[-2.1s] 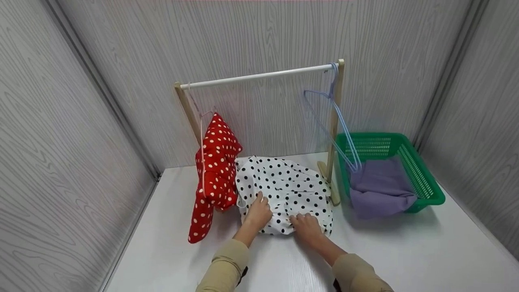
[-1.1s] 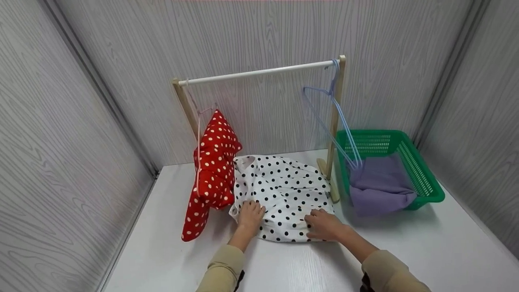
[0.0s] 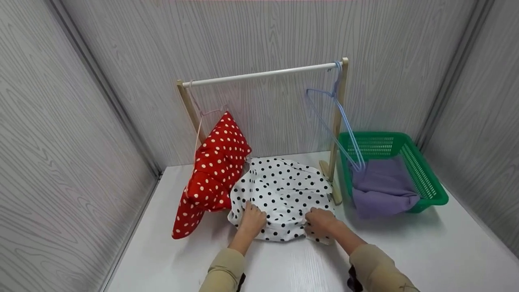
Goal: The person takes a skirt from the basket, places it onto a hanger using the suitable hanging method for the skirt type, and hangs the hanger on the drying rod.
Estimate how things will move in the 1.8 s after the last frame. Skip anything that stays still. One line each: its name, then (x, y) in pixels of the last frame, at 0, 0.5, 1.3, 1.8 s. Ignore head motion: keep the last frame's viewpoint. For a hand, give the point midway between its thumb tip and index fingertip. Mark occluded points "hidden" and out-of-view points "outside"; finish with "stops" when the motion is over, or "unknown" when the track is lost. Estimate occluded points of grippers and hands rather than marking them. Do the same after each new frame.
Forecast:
right hand: (303, 220) (307, 168) (305, 173) (307, 174)

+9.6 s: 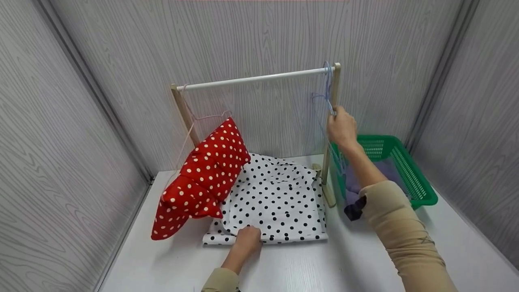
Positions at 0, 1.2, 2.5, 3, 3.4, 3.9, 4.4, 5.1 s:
white skirt with black polka dots: (272, 201) (272, 201) (271, 201) (269, 201) (263, 198) (257, 193) (253, 191) (268, 199)
blue wire hanger: (328, 118) (318, 132) (315, 193) (322, 197) (330, 199) (330, 193) (323, 192) (315, 198)
left hand: (255, 237) (255, 238) (308, 234) (301, 227) (289, 211) (275, 197) (269, 189) (302, 213)
right hand: (329, 108) (315, 115) (307, 165) (311, 168) (315, 166) (322, 166) (320, 166) (315, 174)

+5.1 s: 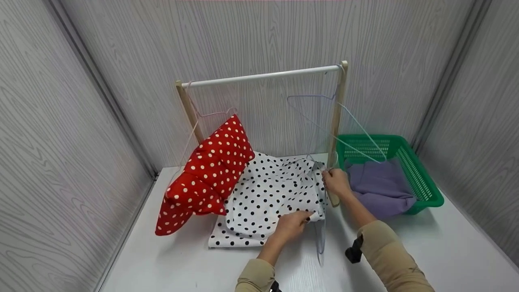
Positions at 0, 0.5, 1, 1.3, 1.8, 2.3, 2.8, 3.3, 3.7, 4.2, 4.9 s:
white skirt with black polka dots: (272, 197) (273, 199) (274, 200) (275, 200) (273, 200) (273, 200) (273, 199) (274, 199) (271, 199) (279, 198) (282, 202)
blue wire hanger: (319, 197) (322, 199) (317, 201) (310, 201) (302, 199) (300, 196) (285, 193) (283, 193) (277, 195) (271, 195) (263, 192)
left hand: (306, 212) (314, 221) (294, 230) (296, 232) (299, 209) (299, 205) (284, 201) (283, 202) (279, 203) (274, 206) (263, 199)
right hand: (320, 172) (318, 176) (315, 177) (308, 176) (299, 175) (305, 176) (312, 202) (312, 193) (301, 176) (315, 169) (328, 200)

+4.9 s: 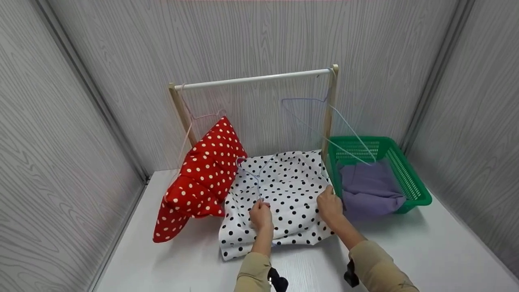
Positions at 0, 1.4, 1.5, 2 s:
white skirt with black polka dots: (278, 199) (270, 189) (270, 188) hidden
blue wire hanger: (259, 190) (276, 164) (277, 162) hidden
left hand: (260, 197) (274, 173) (275, 171) unknown
right hand: (322, 193) (290, 205) (288, 205) unknown

